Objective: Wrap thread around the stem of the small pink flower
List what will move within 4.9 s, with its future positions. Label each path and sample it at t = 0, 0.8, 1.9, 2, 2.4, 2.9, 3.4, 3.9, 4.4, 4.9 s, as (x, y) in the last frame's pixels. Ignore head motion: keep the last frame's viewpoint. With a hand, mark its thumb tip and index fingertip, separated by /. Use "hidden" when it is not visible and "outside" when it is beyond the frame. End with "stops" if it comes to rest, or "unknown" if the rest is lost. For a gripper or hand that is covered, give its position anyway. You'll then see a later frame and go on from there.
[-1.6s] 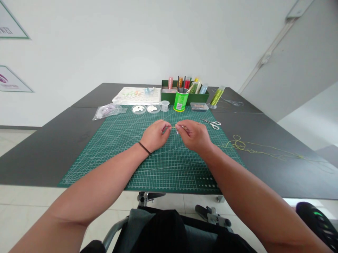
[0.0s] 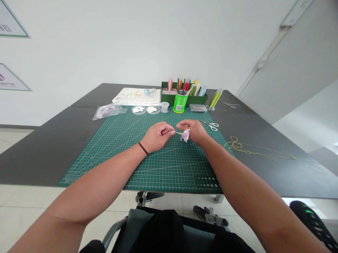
small pink flower with stem: (184, 135) (176, 118) (179, 124) (179, 125) (180, 134) (184, 139) (184, 135) (180, 124) (175, 116) (176, 120)
left hand: (173, 132)/(173, 134) (165, 120)/(165, 121) (169, 127)/(169, 129) (169, 128)/(169, 130) (171, 132)/(171, 134) (173, 135)/(173, 137) (173, 132)/(173, 134) (168, 124)/(168, 125) (163, 119)/(164, 121) (165, 122)/(165, 124)
right hand: (175, 126)/(176, 128) (169, 136)/(168, 139) (177, 130)/(174, 134) (178, 129)/(174, 132) (181, 125)/(178, 128) (183, 121)/(182, 123) (175, 126)/(176, 128) (170, 132)/(172, 134) (168, 135)/(168, 139) (172, 134)/(171, 138)

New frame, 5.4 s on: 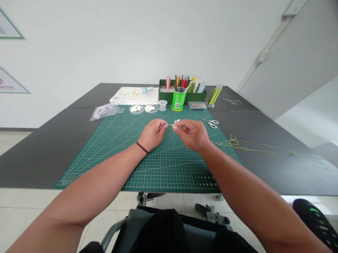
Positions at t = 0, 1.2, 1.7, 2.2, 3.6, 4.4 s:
small pink flower with stem: (176, 123) (182, 138) (181, 130) (175, 119) (178, 134) (182, 139)
left hand: (167, 126)/(167, 128) (171, 134)/(170, 136) (169, 127)/(169, 129) (163, 121)/(164, 122) (168, 130)/(169, 132) (171, 134)/(171, 137)
right hand: (174, 127)/(172, 130) (176, 124)/(177, 126) (169, 131)/(174, 134) (167, 135)/(168, 138) (177, 125)/(175, 128) (178, 122)/(178, 124)

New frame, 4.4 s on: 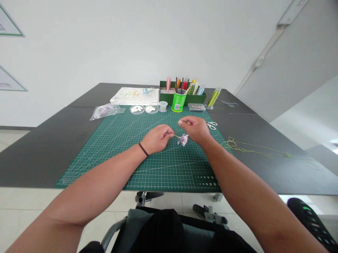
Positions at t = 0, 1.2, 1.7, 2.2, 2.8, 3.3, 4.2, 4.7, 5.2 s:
small pink flower with stem: (183, 139) (179, 123) (176, 117) (175, 115) (177, 119) (177, 120) (174, 116) (175, 119) (183, 138)
left hand: (172, 134)/(172, 137) (166, 123)/(167, 124) (165, 119)/(165, 121) (164, 119)/(164, 119) (166, 124)/(166, 125) (166, 123)/(167, 126) (165, 124)/(164, 124) (165, 124)/(165, 126) (171, 136)/(171, 139)
right hand: (179, 123)/(179, 125) (167, 135)/(169, 136) (171, 131)/(167, 121) (167, 130)/(166, 133) (168, 131)/(166, 134) (168, 131)/(167, 133) (170, 131)/(168, 131) (176, 130)/(172, 131) (182, 120)/(179, 122)

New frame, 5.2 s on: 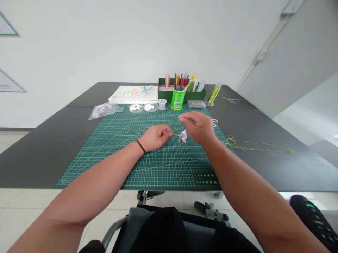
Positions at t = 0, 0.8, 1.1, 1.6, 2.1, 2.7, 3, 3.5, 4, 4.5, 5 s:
small pink flower with stem: (182, 136) (184, 138) (183, 133) (173, 114) (169, 111) (174, 120) (178, 130) (184, 140) (185, 141) (184, 135) (174, 115)
left hand: (170, 134)/(170, 137) (172, 136)/(171, 138) (171, 131)/(169, 134) (160, 119)/(160, 121) (158, 117)/(158, 119) (163, 123)/(163, 125) (167, 129)/(167, 131) (172, 137)/(171, 140) (173, 138)/(171, 141) (172, 133)/(170, 135) (162, 120)/(161, 122)
right hand: (181, 118)/(178, 120) (175, 123)/(176, 123) (169, 127)/(173, 129) (167, 131)/(168, 134) (167, 133)/(168, 136) (172, 128)/(171, 131) (176, 123)/(176, 126) (180, 119)/(180, 121) (179, 120)/(179, 121) (171, 125)/(174, 128) (167, 131)/(168, 134)

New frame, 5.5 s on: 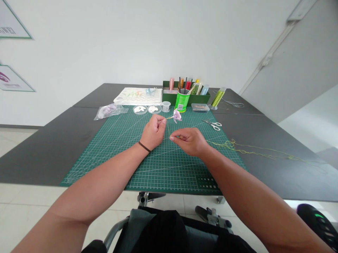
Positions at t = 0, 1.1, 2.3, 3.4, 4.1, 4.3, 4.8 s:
small pink flower with stem: (176, 116) (185, 137) (188, 143) (178, 119) (153, 100) (159, 104) (158, 105)
yellow-green thread: (230, 145) (235, 146) (232, 147) (229, 146) (243, 153) stops
left hand: (165, 121)/(164, 122) (174, 135)/(173, 136) (176, 139)/(175, 141) (166, 121)/(166, 122) (147, 109)/(148, 111) (151, 110)/(152, 112) (150, 111)/(151, 113)
right hand: (171, 138)/(170, 141) (182, 125)/(181, 128) (183, 122)/(183, 124) (170, 134)/(171, 136) (192, 124)/(188, 117) (203, 119)/(197, 108) (207, 110)/(201, 114)

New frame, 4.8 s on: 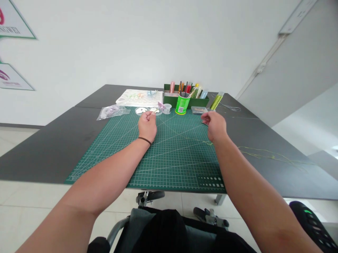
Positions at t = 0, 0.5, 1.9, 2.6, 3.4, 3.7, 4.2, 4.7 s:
small pink flower with stem: (161, 107) (157, 107) (139, 103) (137, 104) (153, 104) (166, 111) (174, 115) (177, 118)
yellow-green thread: (240, 149) (240, 149) (257, 157) (235, 144) (235, 145) (235, 145) (235, 144) (233, 142)
left hand: (153, 112)/(154, 114) (149, 112)/(150, 114) (135, 110)/(136, 111) (133, 111)/(134, 111) (147, 110)/(148, 112) (159, 116)/(160, 116) (165, 120)/(165, 121) (167, 121)/(168, 121)
right hand: (207, 113)/(201, 116) (196, 134)/(195, 132) (205, 132)/(204, 133) (239, 135)/(236, 131) (171, 125)/(172, 119) (160, 121)/(162, 113) (165, 125)/(166, 126) (170, 130)/(171, 132)

